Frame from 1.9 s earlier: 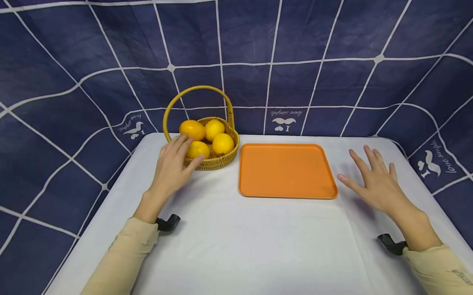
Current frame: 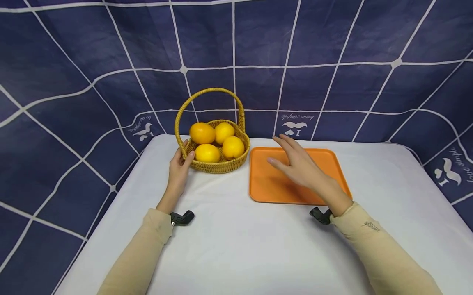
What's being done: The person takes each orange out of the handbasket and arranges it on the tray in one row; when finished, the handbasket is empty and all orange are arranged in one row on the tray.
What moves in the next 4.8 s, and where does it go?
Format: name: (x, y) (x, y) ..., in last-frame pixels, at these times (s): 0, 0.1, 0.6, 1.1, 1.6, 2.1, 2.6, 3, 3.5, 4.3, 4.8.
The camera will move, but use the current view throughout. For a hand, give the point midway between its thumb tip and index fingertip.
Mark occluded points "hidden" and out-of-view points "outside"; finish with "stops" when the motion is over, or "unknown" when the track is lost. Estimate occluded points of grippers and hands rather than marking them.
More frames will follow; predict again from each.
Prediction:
orange: (202, 134) (202, 134) (202, 134) (202, 134) (201, 132) (204, 125) (225, 125) (251, 131) (262, 152) stops
right hand: (269, 148) (265, 147) (242, 140) (216, 129) (196, 128) (198, 123) (219, 122) (250, 126) (262, 146) (264, 137) (245, 131)

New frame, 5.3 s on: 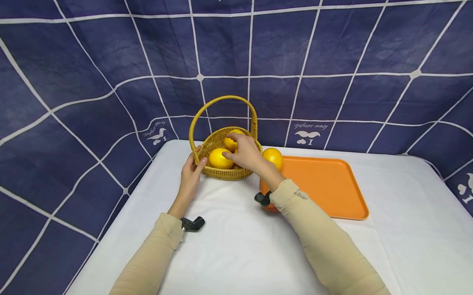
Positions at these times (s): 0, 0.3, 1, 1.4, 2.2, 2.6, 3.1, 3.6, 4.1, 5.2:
orange: (221, 159) (220, 159) (221, 156) (230, 143) (288, 139) (296, 157) (295, 161) stops
right hand: (222, 144) (214, 149) (212, 154) (223, 137) (285, 131) (293, 148) (295, 147) (284, 138) (259, 141) (235, 154)

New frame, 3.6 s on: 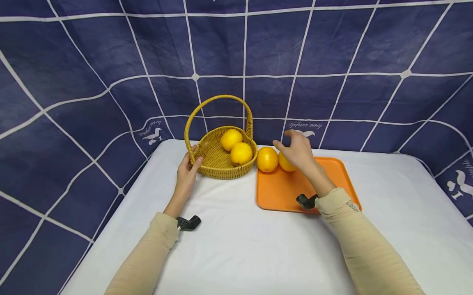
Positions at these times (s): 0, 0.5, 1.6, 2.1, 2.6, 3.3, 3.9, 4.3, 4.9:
orange: (241, 154) (241, 154) (236, 153) (234, 152) (235, 150) (274, 138) (312, 147) (312, 161) (313, 162)
right hand: (278, 137) (254, 140) (231, 154) (227, 153) (230, 150) (268, 134) (309, 143) (307, 157) (304, 150)

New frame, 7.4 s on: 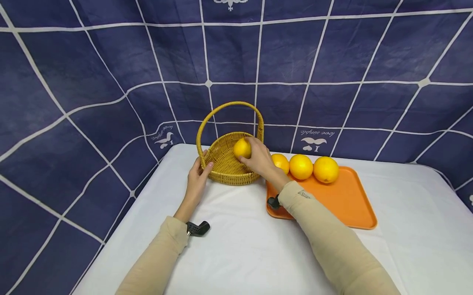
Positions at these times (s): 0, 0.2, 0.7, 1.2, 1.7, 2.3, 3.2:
orange: (243, 149) (242, 149) (241, 151) (243, 151) (258, 151) (296, 150) (352, 160)
right hand: (239, 147) (237, 146) (235, 148) (237, 147) (252, 147) (294, 145) (350, 156)

